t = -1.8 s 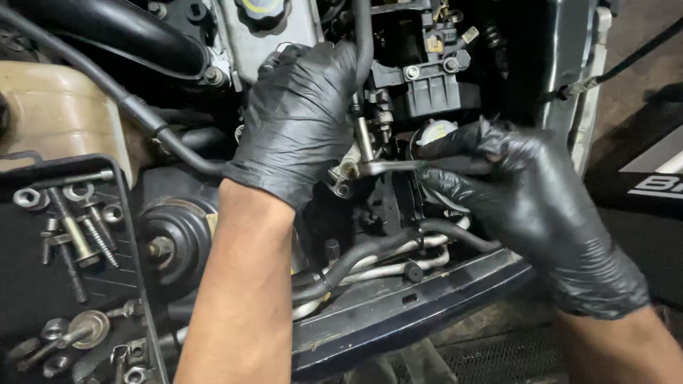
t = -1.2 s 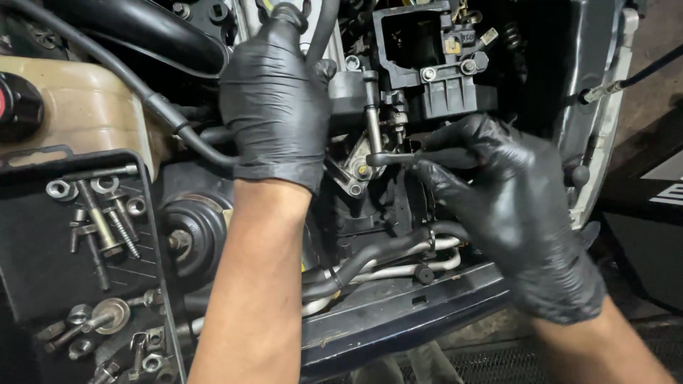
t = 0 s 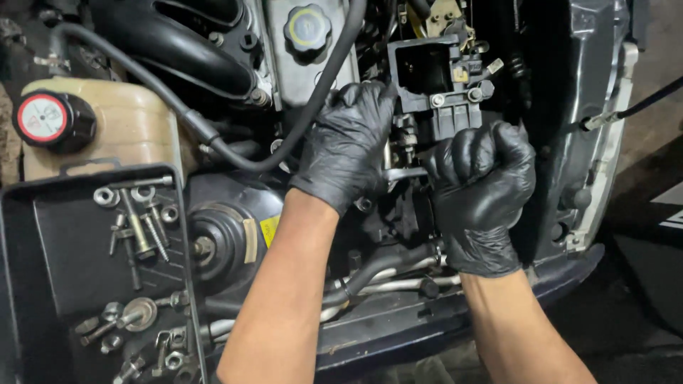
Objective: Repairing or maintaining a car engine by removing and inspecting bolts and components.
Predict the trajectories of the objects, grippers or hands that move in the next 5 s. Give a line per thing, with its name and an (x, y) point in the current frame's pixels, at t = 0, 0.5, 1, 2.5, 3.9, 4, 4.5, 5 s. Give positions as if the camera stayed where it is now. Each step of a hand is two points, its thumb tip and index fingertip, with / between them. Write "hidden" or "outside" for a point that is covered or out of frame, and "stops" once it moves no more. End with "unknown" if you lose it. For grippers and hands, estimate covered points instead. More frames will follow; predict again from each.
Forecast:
ratchet wrench with socket extension: (418, 173) (415, 170) (404, 173) (417, 176) (412, 191) (417, 192) (433, 173) (434, 164)
left hand: (374, 157)/(391, 84) (370, 153)/(396, 89) (372, 149)/(393, 88) (363, 128)/(401, 82) (377, 130)/(391, 93) (373, 126)/(391, 91) (374, 118)/(382, 100) (373, 112)/(377, 108)
right hand: (510, 126)/(493, 170) (506, 122)/(491, 169) (481, 124)/(474, 171) (517, 130)/(494, 174) (389, 188)/(391, 171) (397, 185)/(394, 166) (390, 162)/(373, 160) (384, 160)/(373, 155)

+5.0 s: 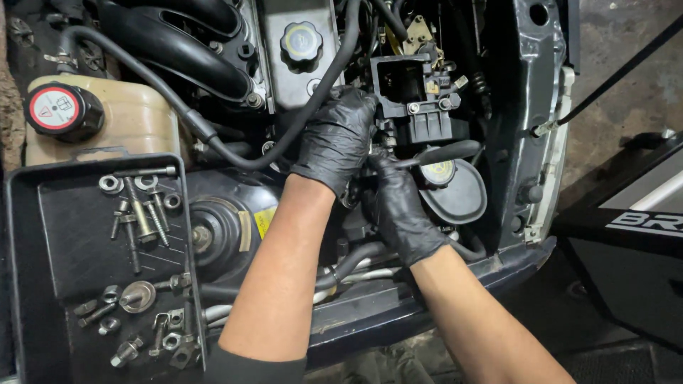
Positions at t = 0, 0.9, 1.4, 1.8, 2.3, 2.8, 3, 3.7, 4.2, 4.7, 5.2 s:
ratchet wrench with socket extension: (418, 160) (367, 175) (371, 174) (364, 181) (391, 170) (357, 178) (376, 161) (421, 152) (423, 152) (368, 166) (416, 158)
left hand: (362, 111)/(366, 107) (368, 118)/(366, 110) (363, 113)/(362, 107) (357, 114)/(364, 108) (362, 108)/(370, 102) (373, 121)/(379, 95) (374, 123)/(376, 93) (361, 112)/(374, 89) (363, 106)/(373, 91) (359, 116)/(370, 97) (357, 107)/(376, 79)
right hand: (372, 157)/(362, 152) (378, 154)/(360, 147) (371, 161)/(374, 141) (379, 154)/(373, 137) (371, 154)/(374, 144) (386, 150)/(354, 171) (362, 161)/(367, 147) (371, 155)/(360, 160) (378, 150)/(361, 154) (372, 158)/(357, 157) (368, 158)/(366, 145)

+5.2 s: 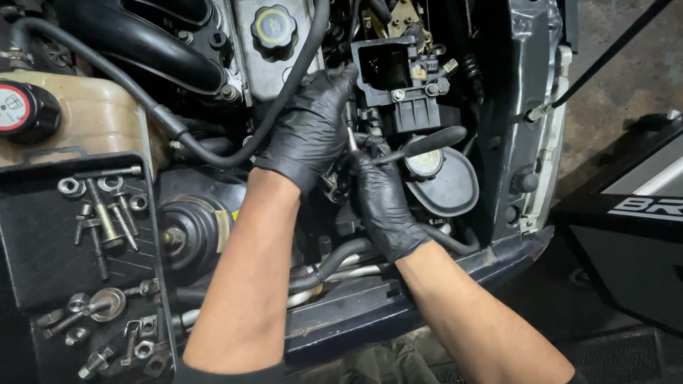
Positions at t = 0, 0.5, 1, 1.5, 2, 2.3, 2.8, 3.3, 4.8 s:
ratchet wrench with socket extension: (403, 153) (409, 152) (389, 152) (399, 151) (398, 150) (402, 149) (359, 149) (355, 139) (385, 163)
left hand: (339, 101)/(357, 71) (356, 143)/(353, 129) (345, 146)/(350, 145) (342, 141)/(341, 136) (349, 129)/(359, 137) (350, 126)/(363, 126) (353, 134)/(367, 133) (354, 135)/(368, 133) (339, 122)/(360, 125)
right hand: (354, 154)/(353, 140) (364, 144)/(356, 140) (351, 157)/(358, 146) (361, 159)/(359, 156) (357, 160)/(358, 148) (387, 157)/(410, 145) (347, 176)/(360, 147) (349, 160)/(364, 141) (412, 165)/(406, 151)

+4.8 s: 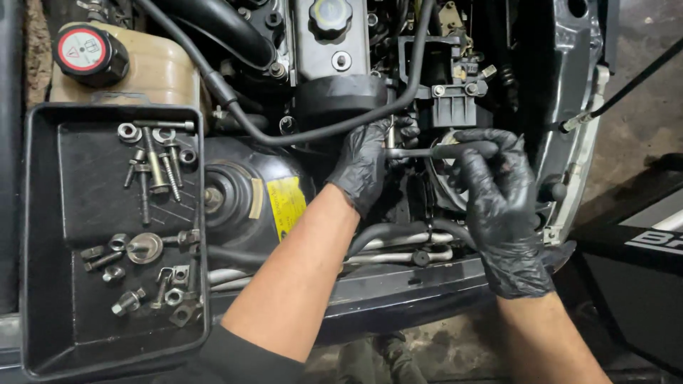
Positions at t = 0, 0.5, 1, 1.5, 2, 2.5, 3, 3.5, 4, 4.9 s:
ratchet wrench with socket extension: (432, 153) (403, 175) (407, 154) (398, 164) (397, 168) (395, 171) (399, 167) (400, 163) (409, 162) (400, 158)
left hand: (386, 113)/(406, 118) (394, 118)/(398, 119) (384, 112)/(384, 131) (381, 118)/(386, 129) (382, 119)/(385, 136) (379, 119)/(384, 127) (381, 114)/(382, 136) (383, 111)/(382, 129) (382, 110)/(383, 126) (377, 114)/(380, 134)
right hand: (467, 150)/(463, 137) (436, 115)/(426, 98) (409, 87)/(407, 58) (404, 90)/(401, 78) (404, 88)/(402, 80) (404, 87)/(400, 81) (404, 91)/(401, 75) (403, 88)/(397, 73) (401, 88)/(393, 72) (399, 87)/(392, 66)

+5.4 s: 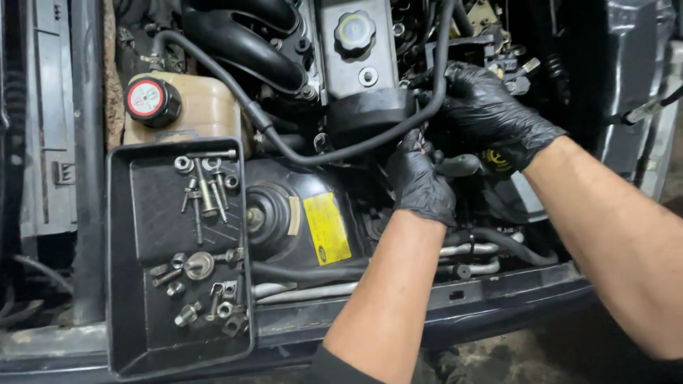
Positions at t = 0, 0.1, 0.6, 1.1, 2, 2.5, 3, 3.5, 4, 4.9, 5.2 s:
ratchet wrench with socket extension: (448, 166) (448, 159) (448, 156) (454, 161) (456, 158) (454, 159) (447, 164) (472, 175) (512, 201) (478, 152) (480, 147)
left hand: (415, 124)/(420, 134) (414, 123)/(418, 137) (419, 118)/(423, 134) (418, 117)/(424, 131) (422, 115)/(421, 120) (424, 115)/(418, 112) (414, 126)/(418, 136) (432, 127)/(443, 138) (470, 124)/(450, 122) (419, 92)/(425, 60) (420, 96)/(429, 61)
right hand: (431, 102)/(427, 91) (435, 96)/(428, 84) (437, 96)/(427, 82) (432, 98)/(429, 86) (431, 103)/(434, 81) (428, 102)/(427, 89) (428, 110)/(428, 84) (485, 98)/(480, 74) (465, 194)/(468, 169) (443, 154)/(430, 150) (437, 148)/(433, 135)

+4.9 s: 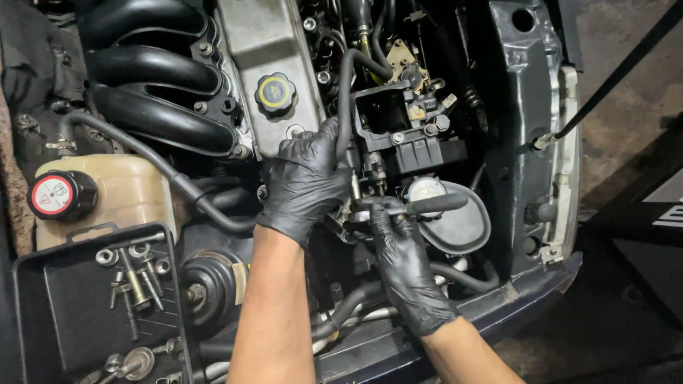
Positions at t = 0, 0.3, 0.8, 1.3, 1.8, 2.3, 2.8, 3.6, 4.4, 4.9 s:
ratchet wrench with socket extension: (408, 209) (409, 202) (403, 198) (395, 204) (386, 204) (370, 207) (370, 203) (400, 192) (346, 217) (355, 206)
left hand: (342, 156)/(343, 125) (344, 160)/(348, 126) (349, 157)/(342, 150) (346, 162)/(341, 153) (344, 159)/(340, 153) (347, 154)/(344, 151) (348, 154)/(344, 152) (345, 161)/(344, 146) (349, 159)/(347, 148) (360, 153)/(347, 94)
right hand: (376, 211)/(364, 206) (370, 204)/(366, 188) (354, 204)/(352, 183) (351, 194)/(346, 202) (353, 188)/(344, 197) (350, 189)/(346, 187) (351, 186)/(354, 186) (355, 192)/(354, 172) (371, 187)/(352, 180) (361, 200)/(360, 197)

